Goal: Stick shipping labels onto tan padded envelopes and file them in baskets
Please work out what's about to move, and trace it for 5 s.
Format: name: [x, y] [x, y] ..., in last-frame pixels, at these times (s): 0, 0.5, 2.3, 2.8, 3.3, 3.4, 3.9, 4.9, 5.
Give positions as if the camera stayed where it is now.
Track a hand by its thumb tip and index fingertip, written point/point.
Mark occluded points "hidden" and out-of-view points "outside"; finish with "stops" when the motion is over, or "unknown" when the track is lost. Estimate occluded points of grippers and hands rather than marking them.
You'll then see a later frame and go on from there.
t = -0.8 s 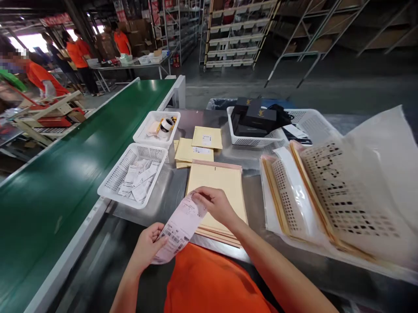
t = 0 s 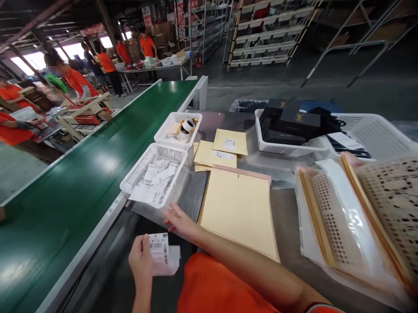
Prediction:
strip of shipping labels: [161, 254] hidden hidden [134, 252] [160, 283] [173, 264] [233, 257] [181, 250] [177, 250]
white shipping label: hidden hidden hidden hidden hidden hidden [236, 248] [273, 206] [253, 201]
right hand: [165, 210]/[166, 205] [206, 227]/[205, 227] [179, 246]/[179, 247] [143, 248]/[137, 245] [172, 265]/[168, 252] [174, 271]/[178, 265] [242, 237]/[247, 238] [283, 215]/[271, 215] [264, 218]/[255, 213]

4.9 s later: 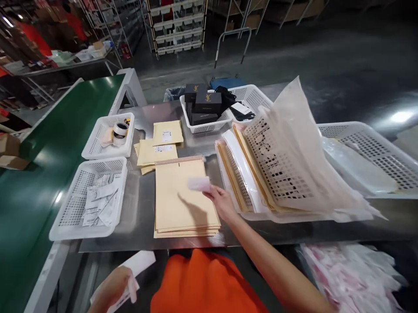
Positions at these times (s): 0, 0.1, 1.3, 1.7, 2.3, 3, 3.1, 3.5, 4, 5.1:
tan padded envelope: [183, 196] [183, 196] [185, 197] outside [348, 160] stops
tan padded envelope: hidden hidden hidden [184, 194] [184, 194] [184, 194] [184, 194] [184, 194] [184, 194] [220, 157]
strip of shipping labels: [131, 270] [128, 272] [137, 234] hidden hidden [189, 251] [189, 252] [169, 248] [151, 263] [143, 253]
white shipping label: [199, 184] [187, 185] [187, 204] hidden hidden hidden hidden hidden hidden hidden
white shipping label: hidden hidden hidden hidden hidden hidden hidden [182, 236] [186, 208] hidden
right hand: [205, 189]/[200, 192] [195, 197]/[191, 195] [185, 220]/[181, 217] outside [400, 231]/[397, 206] [198, 219]/[195, 202] [197, 223]/[191, 206] [192, 214]/[192, 222] [188, 222]/[182, 215] [235, 195]/[227, 183]

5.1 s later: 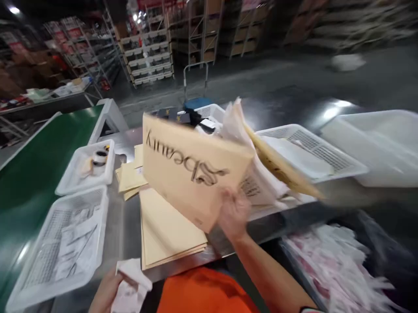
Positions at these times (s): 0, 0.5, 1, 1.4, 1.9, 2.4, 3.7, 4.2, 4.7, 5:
tan padded envelope: [193, 170] [322, 137] [290, 168] [290, 168] [290, 168] [290, 168] [290, 168] hidden hidden hidden
tan padded envelope: [168, 230] [168, 230] [168, 230] [168, 230] [168, 230] [168, 230] [206, 167] [321, 149] [286, 163] [286, 163]
strip of shipping labels: [131, 285] [149, 264] [167, 243] [170, 261] [171, 283] [149, 311] hidden hidden [166, 246] [177, 266]
white shipping label: hidden hidden hidden hidden [172, 279] [169, 204] hidden hidden hidden hidden
right hand: [207, 203]/[200, 192] [336, 179]/[322, 172] [306, 218]/[298, 205] [177, 222]/[185, 230] [173, 254]/[170, 265] [176, 213]/[172, 211] [227, 199]/[223, 188] [333, 179]/[317, 174] unknown

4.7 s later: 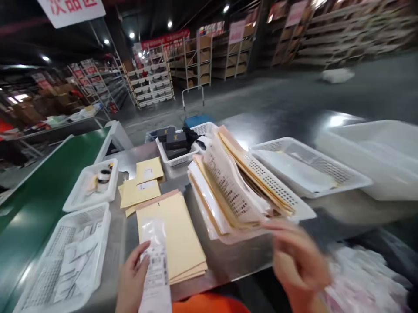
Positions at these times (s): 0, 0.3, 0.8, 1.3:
strip of shipping labels: [155, 270] [163, 288] [162, 299] hidden
white shipping label: hidden hidden [162, 299] [163, 244]
left hand: [148, 256]/[148, 246] [159, 265]/[157, 248] [159, 266]/[161, 282] unknown

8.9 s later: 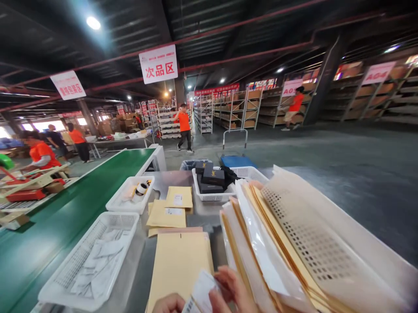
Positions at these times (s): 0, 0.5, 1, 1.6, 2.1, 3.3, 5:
white shipping label: hidden hidden hidden hidden hidden outside [179, 290]

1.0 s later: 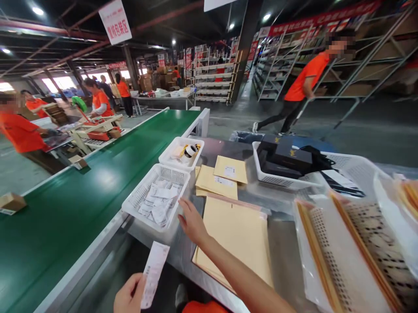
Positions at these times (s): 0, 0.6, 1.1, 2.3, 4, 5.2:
strip of shipping labels: [154, 273] [160, 261] [195, 270] [214, 279] [168, 297] [214, 282]
white shipping label: hidden hidden hidden [218, 277] [232, 252] [231, 249]
left hand: [145, 273]/[145, 280] [147, 243]/[146, 240] [155, 256]/[152, 268] [209, 259]/[202, 257] [180, 290]/[184, 292] [206, 273]/[206, 276]
right hand: [178, 214]/[174, 205] [188, 294]/[184, 297] [231, 275]/[237, 286] [259, 295]/[231, 264] [237, 245]/[234, 239] [218, 268]/[215, 254]

